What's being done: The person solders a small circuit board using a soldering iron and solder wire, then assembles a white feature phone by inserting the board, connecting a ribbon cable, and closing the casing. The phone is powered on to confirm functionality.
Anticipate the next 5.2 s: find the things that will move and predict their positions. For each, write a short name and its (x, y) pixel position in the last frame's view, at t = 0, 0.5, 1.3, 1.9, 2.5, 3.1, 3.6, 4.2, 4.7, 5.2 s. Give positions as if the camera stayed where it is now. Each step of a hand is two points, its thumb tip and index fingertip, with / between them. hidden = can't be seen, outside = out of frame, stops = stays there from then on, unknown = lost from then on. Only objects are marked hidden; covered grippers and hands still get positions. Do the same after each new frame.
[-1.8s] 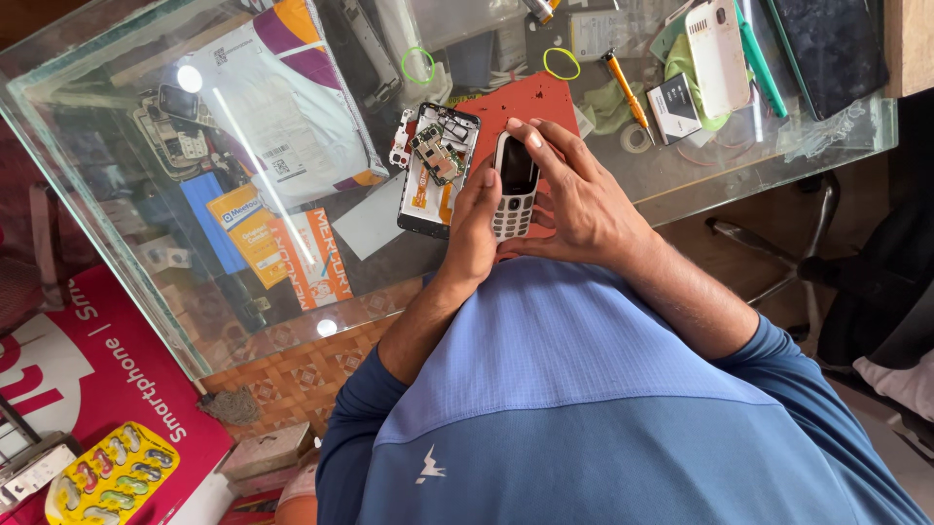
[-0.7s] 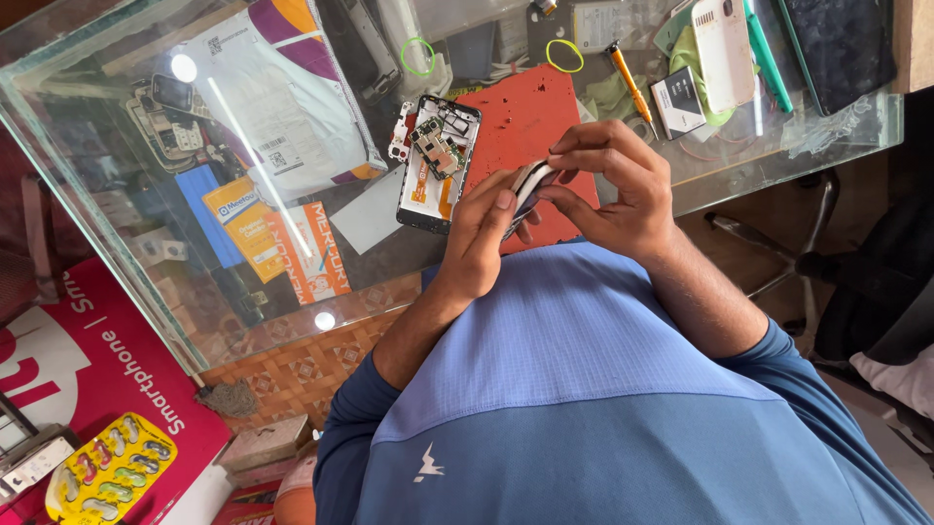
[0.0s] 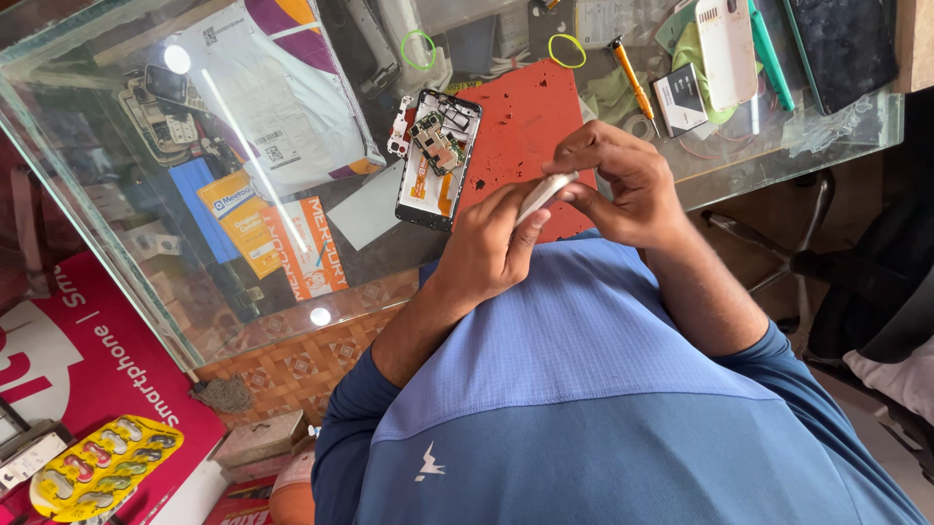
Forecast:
white feature phone: (539, 198) (526, 242) (532, 172) (529, 166) (514, 153) (509, 153) (509, 153) (511, 153) (507, 151) (526, 156)
black and white phone battery: (680, 99) (680, 99) (680, 99) (680, 99) (680, 99) (680, 99) (680, 99) (680, 99) (617, 136) (525, 177)
left hand: (546, 213)/(546, 185) (517, 196)/(549, 208) (507, 205)/(517, 184) (488, 181)/(541, 179) (488, 180)/(527, 160) (485, 182)/(524, 169) (482, 182)/(520, 171) (472, 155)/(513, 136) (476, 152)/(523, 152) (491, 151)/(538, 155)
right hand: (556, 196)/(560, 166) (554, 237)/(542, 211) (560, 168)/(553, 139) (546, 164)/(551, 96) (527, 192)/(530, 173) (523, 190)/(526, 178) (522, 190)/(526, 179) (684, 132)/(669, 62) (622, 142)/(642, 108) (541, 175)/(544, 149)

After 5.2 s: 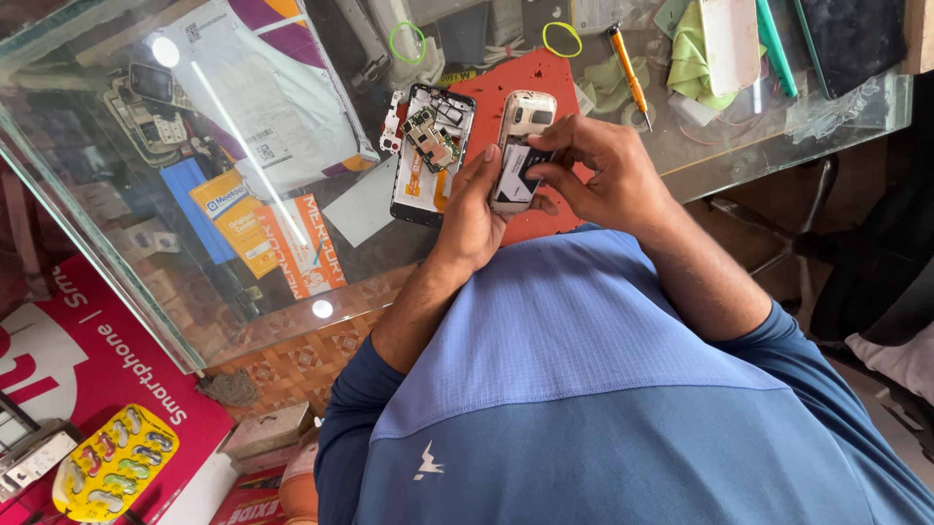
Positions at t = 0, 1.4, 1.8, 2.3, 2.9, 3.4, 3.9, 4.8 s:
white feature phone: (522, 150) (529, 147) (512, 171) (511, 173) (508, 185) (522, 148) (522, 146) (528, 142)
left hand: (486, 145)/(534, 149) (509, 162)/(506, 128) (481, 144)/(485, 135) (505, 155)/(496, 127) (483, 145)/(494, 142) (520, 172)/(489, 107) (521, 169)/(473, 102) (520, 166)/(481, 96)
right hand: (537, 169)/(540, 143) (557, 172)/(525, 149) (547, 191)/(521, 185) (545, 189)/(534, 188) (540, 198)/(511, 194) (545, 166)/(520, 152) (545, 160)/(518, 150) (551, 158)/(527, 143)

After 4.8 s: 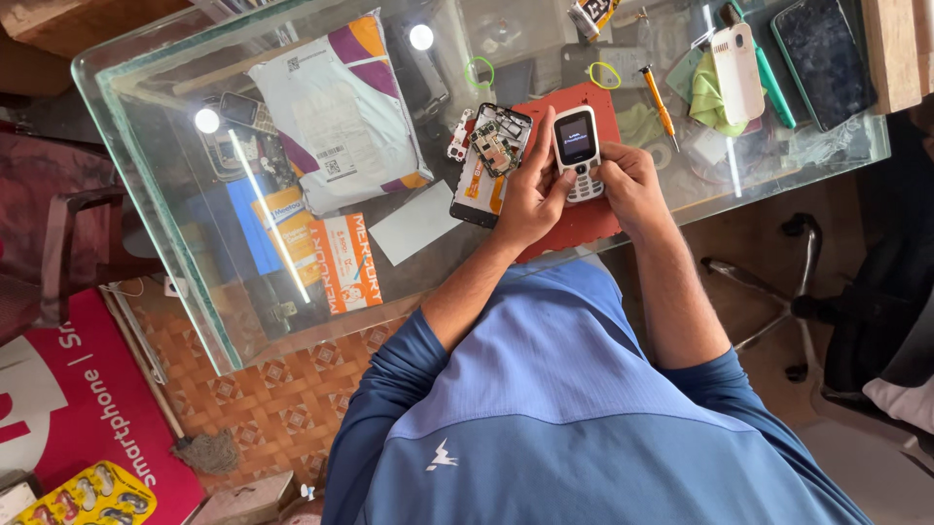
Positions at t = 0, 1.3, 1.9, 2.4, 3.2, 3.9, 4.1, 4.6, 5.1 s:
white feature phone: (579, 155) (590, 180) (589, 164) (587, 164) (586, 162) (585, 161) (584, 162) (584, 151) (576, 144)
left hand: (573, 173)/(546, 110) (592, 178)/(574, 143) (572, 161)/(553, 123) (567, 158)/(555, 120) (588, 173)/(554, 113) (570, 161)/(551, 115) (571, 161)/(551, 115) (583, 174)/(547, 111) (577, 178)/(538, 106)
right hand: (597, 172)/(575, 160) (597, 136)/(574, 166) (597, 177)/(578, 160) (611, 181)/(576, 157) (608, 177)/(577, 157) (607, 177)/(575, 156) (607, 177)/(576, 156) (605, 167)/(575, 143) (604, 183)/(565, 140)

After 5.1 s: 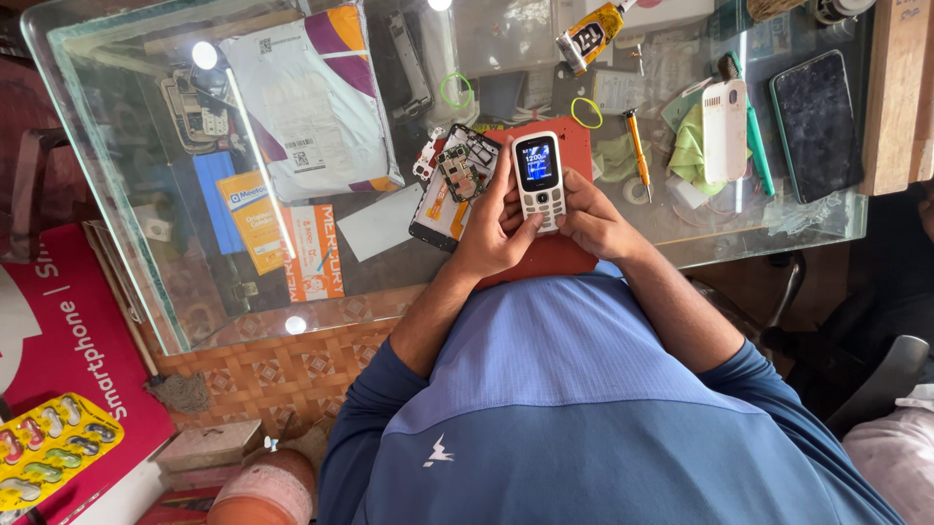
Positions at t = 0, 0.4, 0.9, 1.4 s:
white feature phone: (540, 182) (541, 182) (583, 170) (788, 187)
left hand: (537, 218)/(505, 138) (539, 219)/(506, 136) (534, 204)/(512, 141) (533, 201)/(536, 160)
right hand: (564, 226)/(530, 177) (564, 224)/(536, 178) (595, 179)/(586, 164) (815, 184)/(816, 174)

